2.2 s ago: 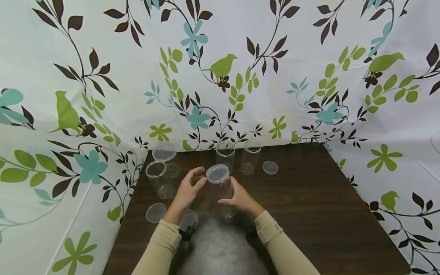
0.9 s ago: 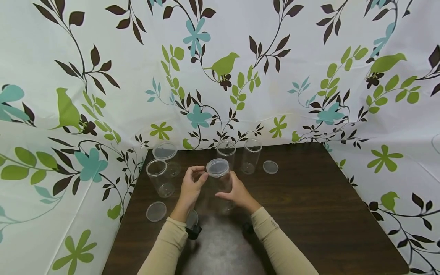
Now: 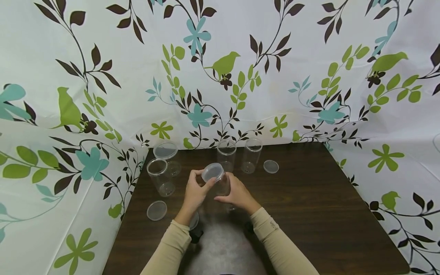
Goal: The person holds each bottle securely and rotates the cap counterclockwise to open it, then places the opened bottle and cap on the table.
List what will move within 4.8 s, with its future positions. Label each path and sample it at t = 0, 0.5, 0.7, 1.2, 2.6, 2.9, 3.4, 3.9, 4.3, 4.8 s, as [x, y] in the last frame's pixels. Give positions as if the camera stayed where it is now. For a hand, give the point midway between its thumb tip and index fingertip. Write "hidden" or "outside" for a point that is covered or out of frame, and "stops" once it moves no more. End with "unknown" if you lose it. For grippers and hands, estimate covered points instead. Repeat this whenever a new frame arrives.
narrow clear plastic jar: [221, 189] [222, 188] [222, 192] [222, 196] [223, 187] [223, 185] [221, 178] [213, 170] [206, 165] [202, 159]
small clear round lid: [213, 172] [215, 169] [215, 173] [210, 179] [195, 176] [194, 178] [201, 195] [213, 214] [216, 223] [216, 226]
left hand: [207, 176] [202, 175] [200, 174] [207, 180] [192, 179] [194, 176] [200, 196] [213, 216] [215, 223] [217, 226]
right hand: [216, 190] [217, 187] [216, 192] [215, 195] [218, 188] [218, 185] [217, 177] [209, 169] [205, 164] [201, 157]

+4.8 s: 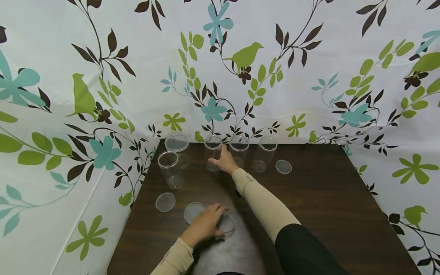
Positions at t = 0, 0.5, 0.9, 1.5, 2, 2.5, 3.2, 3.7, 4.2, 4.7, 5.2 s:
wide clear plastic jar: [179, 154] [179, 154] [179, 154] [179, 154] [179, 154] [179, 154] [181, 151] [181, 152] [179, 147] [172, 128] [205, 162]
large clear round lid: [177, 143] [177, 143] [177, 143] [177, 143] [177, 143] [177, 143] [178, 140] [178, 140] [176, 135] [166, 115] [186, 148]
left hand: [225, 226] [229, 228] [229, 228] [223, 210] [169, 156] [169, 136] [178, 137] [176, 140] [175, 134] [164, 112] [184, 143]
right hand: [212, 152] [210, 153] [210, 153] [210, 153] [211, 154] [211, 154] [211, 154] [211, 154] [211, 155] [211, 157] [209, 168]

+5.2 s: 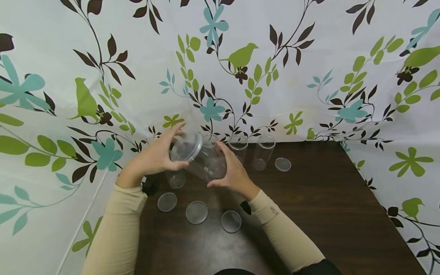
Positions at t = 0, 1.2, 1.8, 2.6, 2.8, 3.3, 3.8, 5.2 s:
wide clear plastic jar: [205, 160] [229, 195] [229, 191] [231, 195] [232, 191] [232, 185] [230, 194] [232, 192]
large clear round lid: [186, 147] [222, 180] [223, 176] [226, 178] [226, 175] [226, 170] [225, 177] [228, 173]
left hand: [184, 142] [219, 181] [221, 178] [218, 179] [220, 177] [217, 175] [212, 176] [215, 172]
right hand: [209, 166] [227, 192] [228, 188] [232, 191] [232, 188] [233, 184] [232, 189] [234, 188]

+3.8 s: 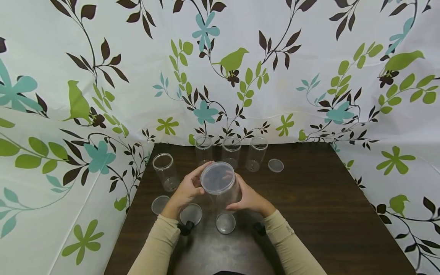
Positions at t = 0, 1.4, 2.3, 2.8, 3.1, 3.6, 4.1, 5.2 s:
wide clear plastic jar: [223, 195] [226, 192] [229, 184] [227, 194] [228, 188] [231, 182] [229, 192] [232, 182]
large clear round lid: [218, 177] [221, 173] [226, 167] [222, 175] [223, 172] [225, 168] [226, 174] [227, 167]
left hand: [205, 177] [208, 173] [207, 176] [211, 174] [213, 174] [215, 175] [209, 171] [211, 174]
right hand: [225, 190] [227, 188] [230, 182] [229, 191] [229, 187] [232, 182] [234, 189] [233, 181]

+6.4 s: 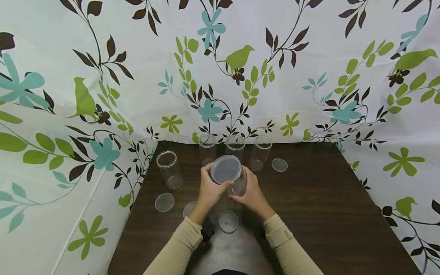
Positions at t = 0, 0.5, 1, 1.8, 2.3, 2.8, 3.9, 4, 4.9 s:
wide clear plastic jar: [232, 183] [237, 181] [230, 193] [237, 177] [232, 192] [233, 183] [231, 195] [231, 195] [232, 178]
large clear round lid: [226, 170] [233, 164] [228, 172] [232, 162] [230, 171] [227, 166] [229, 174] [229, 174] [225, 163]
right hand: [233, 184] [239, 182] [234, 189] [237, 177] [236, 190] [233, 182] [235, 193] [235, 193] [232, 180]

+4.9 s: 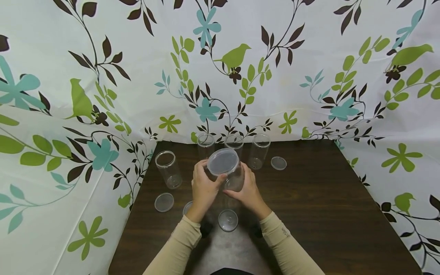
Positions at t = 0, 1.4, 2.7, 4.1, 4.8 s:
wide clear plastic jar: [230, 176] [230, 176] [229, 185] [228, 189] [232, 179]
right hand: [231, 179] [231, 178] [229, 183] [230, 188] [232, 181]

